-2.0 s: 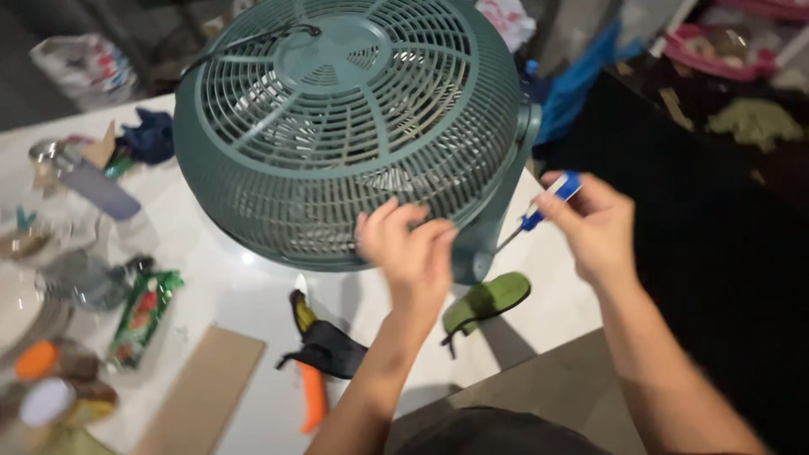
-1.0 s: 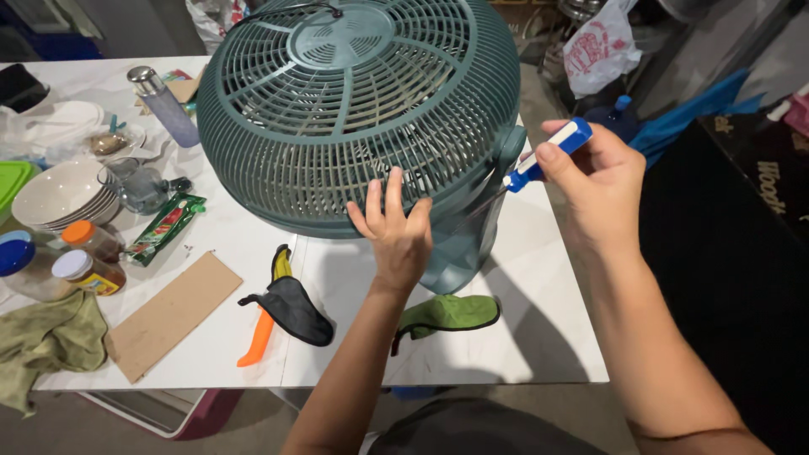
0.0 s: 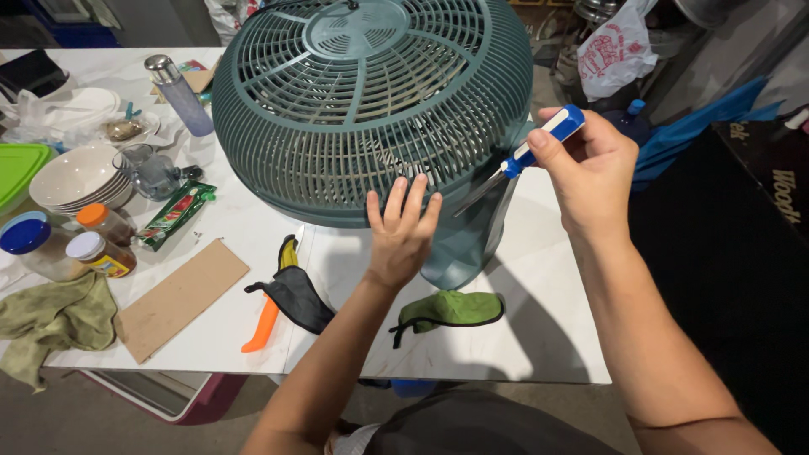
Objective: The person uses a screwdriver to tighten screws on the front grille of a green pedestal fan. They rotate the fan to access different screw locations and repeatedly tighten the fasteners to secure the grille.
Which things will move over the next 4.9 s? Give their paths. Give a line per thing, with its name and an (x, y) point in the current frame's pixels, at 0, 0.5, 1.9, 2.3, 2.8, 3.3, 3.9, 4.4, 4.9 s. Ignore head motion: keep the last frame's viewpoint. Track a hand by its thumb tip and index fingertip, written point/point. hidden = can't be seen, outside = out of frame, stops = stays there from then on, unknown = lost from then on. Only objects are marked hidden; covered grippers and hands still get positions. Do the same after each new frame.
blue and white screwdriver: (523, 157) (509, 139) (480, 127) (474, 109) (453, 101) (464, 107) (438, 109) (452, 109) (449, 119)
left hand: (427, 217)/(437, 196) (434, 215)/(437, 197) (413, 178)/(411, 158) (475, 142)/(466, 114) (455, 117)/(447, 90) (467, 123)/(462, 102) (447, 124)/(422, 66) (461, 119)/(469, 106) (430, 119)/(424, 84)
right hand: (535, 135)/(543, 117) (515, 122)/(530, 96) (458, 114)/(498, 103) (440, 107)/(479, 85) (442, 88)/(470, 38) (442, 88)/(456, 52) (452, 80)/(435, 36) (448, 84)/(443, 45) (413, 85)/(462, 71)

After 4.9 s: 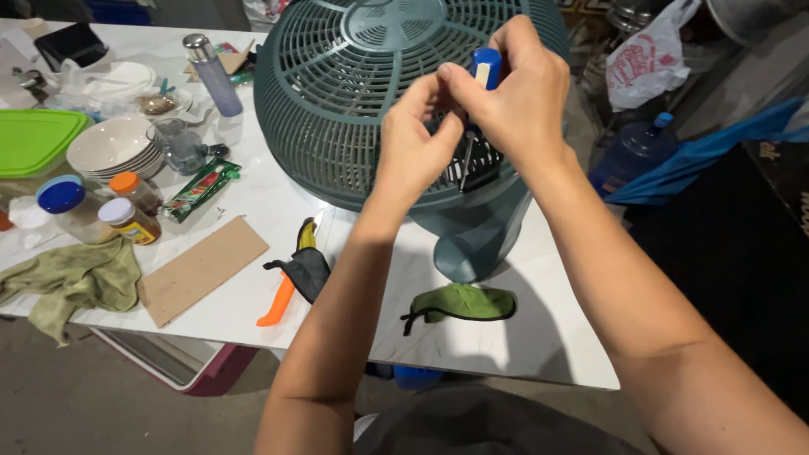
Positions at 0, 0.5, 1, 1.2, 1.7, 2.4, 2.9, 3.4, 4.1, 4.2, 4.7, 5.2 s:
green pedestal fan: (407, 101) (407, 101) (416, 110) (422, 111) (418, 112) (400, 103) (391, 109) (385, 107) (389, 106) (386, 107) (387, 111) (388, 113)
blue and white screwdriver: (478, 107) (473, 110) (455, 131) (445, 149) (455, 165) (476, 97) (482, 106) (473, 105) (472, 96) (468, 94) (459, 115) (470, 111)
left hand: (459, 106)/(456, 71) (486, 128)/(491, 111) (449, 225)/(445, 221) (454, 227)/(446, 228) (423, 225)/(427, 228) (404, 203)/(407, 196) (403, 204)/(401, 195) (398, 199)/(391, 190) (402, 201)/(397, 190) (402, 200)/(400, 196) (403, 205)/(399, 199) (399, 201)/(398, 201)
right hand: (445, 71)/(496, 60) (483, 100)/(457, 38) (444, 129)/(432, 90) (429, 161)/(426, 126) (427, 163)/(454, 148) (488, 20)/(471, 17) (492, 44)/(489, 44) (455, 58)/(478, 47) (436, 39)/(439, 46) (430, 31)/(442, 48) (469, 52)/(451, 35) (454, 72)/(474, 56)

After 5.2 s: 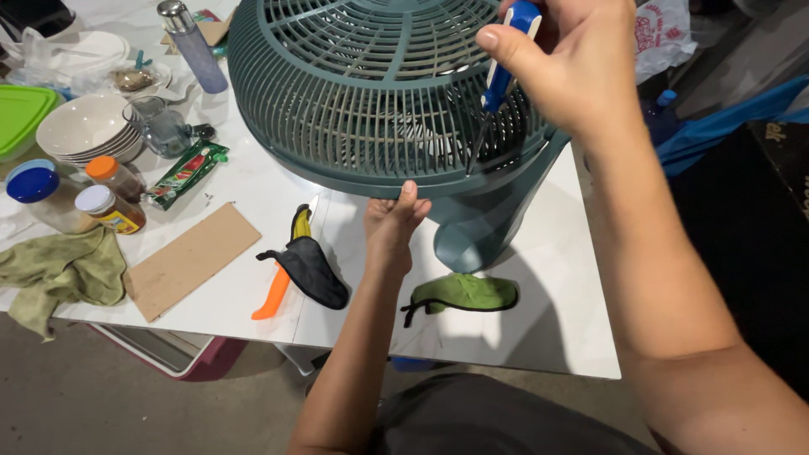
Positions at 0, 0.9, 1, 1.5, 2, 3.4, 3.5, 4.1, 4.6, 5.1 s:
green pedestal fan: (399, 86) (399, 72) (394, 75) (405, 79) (421, 70) (409, 70) (414, 68) (412, 74) (452, 76) (435, 75)
blue and white screwdriver: (501, 81) (650, 155) (610, 160) (569, 144) (572, 176) (542, 172) (555, 152) (551, 139) (561, 171) (529, 243)
left hand: (410, 183)/(408, 184) (331, 165)/(326, 195) (335, 156)/(336, 174) (347, 135)/(346, 150) (308, 126)/(329, 136) (459, 180)/(467, 182) (429, 153)/(454, 155) (425, 135)/(447, 136) (413, 147)/(437, 159) (413, 153)/(433, 156)
right hand: (486, 34)/(509, 16) (716, 55)/(705, 78) (607, 103)/(610, 107) (574, 67)/(561, 100) (584, 102)/(572, 125) (569, 86)/(537, 110) (578, 60)/(547, 93) (556, 70)/(552, 99) (578, 98)/(568, 123) (495, 215)/(500, 208)

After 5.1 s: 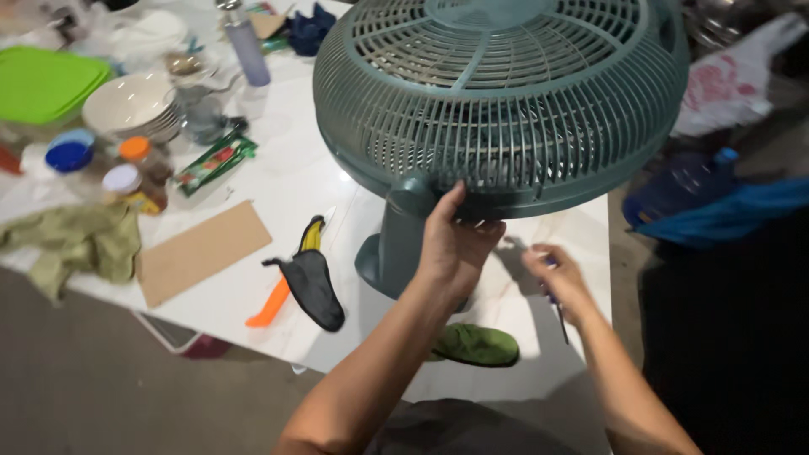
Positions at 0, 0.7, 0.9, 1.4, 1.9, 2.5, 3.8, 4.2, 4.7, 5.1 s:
green pedestal fan: (493, 114) (444, 124) stops
blue and white screwdriver: (556, 293) (512, 328) (504, 327) (511, 323) stops
small metal screw: hidden hidden hidden (230, 196) (312, 200) (542, 210) hidden hidden hidden (534, 207)
left hand: (458, 187)/(477, 193) (308, 249)/(306, 253) (251, 211)/(253, 206) (258, 205)/(257, 208) (355, 246)/(360, 243) (446, 288)/(454, 266) (434, 325)/(438, 316) (433, 367)/(436, 352) (427, 353)/(421, 350) (424, 343)/(421, 347)
right hand: (526, 258)/(533, 252) (475, 320)/(484, 302) (465, 321)/(475, 303) (474, 314)/(484, 295) (433, 294)/(430, 278) (543, 222)/(547, 210) (524, 330)/(524, 322) (470, 369)/(475, 361) (469, 346)/(464, 343) (540, 210)/(544, 201)

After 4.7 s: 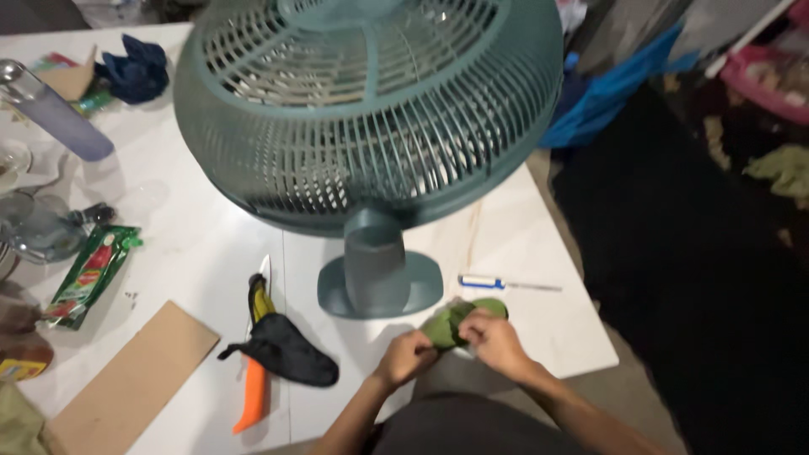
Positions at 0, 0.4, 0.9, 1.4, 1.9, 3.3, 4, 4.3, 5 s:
blue and white screwdriver: (501, 283) (501, 283) (501, 283) (501, 283) (494, 288) (561, 70) (557, 68) (551, 67) (542, 60)
left hand: (433, 356)/(425, 356) (426, 348)/(424, 353) (426, 351)/(425, 353) (426, 352)/(424, 355) (449, 320)/(446, 311) (416, 231)/(397, 180) (418, 229)/(396, 176) (509, 162)/(489, 113) (547, 88)/(509, 64)
right hand: (469, 330)/(463, 329) (499, 183)/(500, 172) (492, 188)/(494, 180) (530, 206)/(517, 192) (481, 292)/(467, 271) (579, 58)/outside (560, 62)/outside (517, 55)/outside (504, 25)/outside

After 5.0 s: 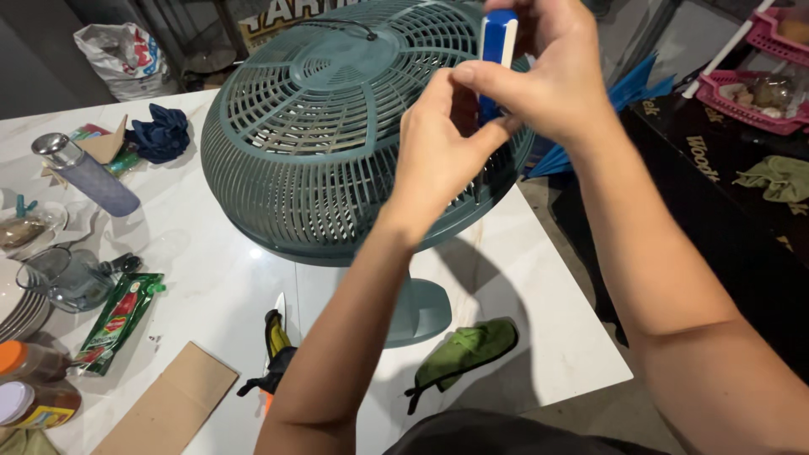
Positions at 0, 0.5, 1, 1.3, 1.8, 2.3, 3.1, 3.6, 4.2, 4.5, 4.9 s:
blue and white screwdriver: (489, 99) (505, 93) (486, 103) (486, 106) (482, 112) (492, 112) (502, 107) (493, 105) (496, 116) (512, 116) (496, 108)
left hand: (511, 118)/(476, 101) (490, 104)/(475, 79) (490, 123)/(487, 107) (500, 134)/(480, 107) (494, 135)/(478, 132) (506, 134)/(483, 122) (507, 133)/(495, 126) (508, 122)/(481, 108) (506, 125)/(494, 124) (516, 129)/(488, 124) (487, 125)/(470, 114)
right hand: (464, 70)/(488, 17) (487, 59)/(515, 15) (475, 68)/(471, 29) (442, 63)/(496, 44) (481, 87)/(480, 44) (460, 78)/(485, 43) (474, 78)/(500, 35) (466, 68)/(488, 33) (498, 77)/(496, 32) (491, 85)/(521, 38) (498, 79)/(484, 21)

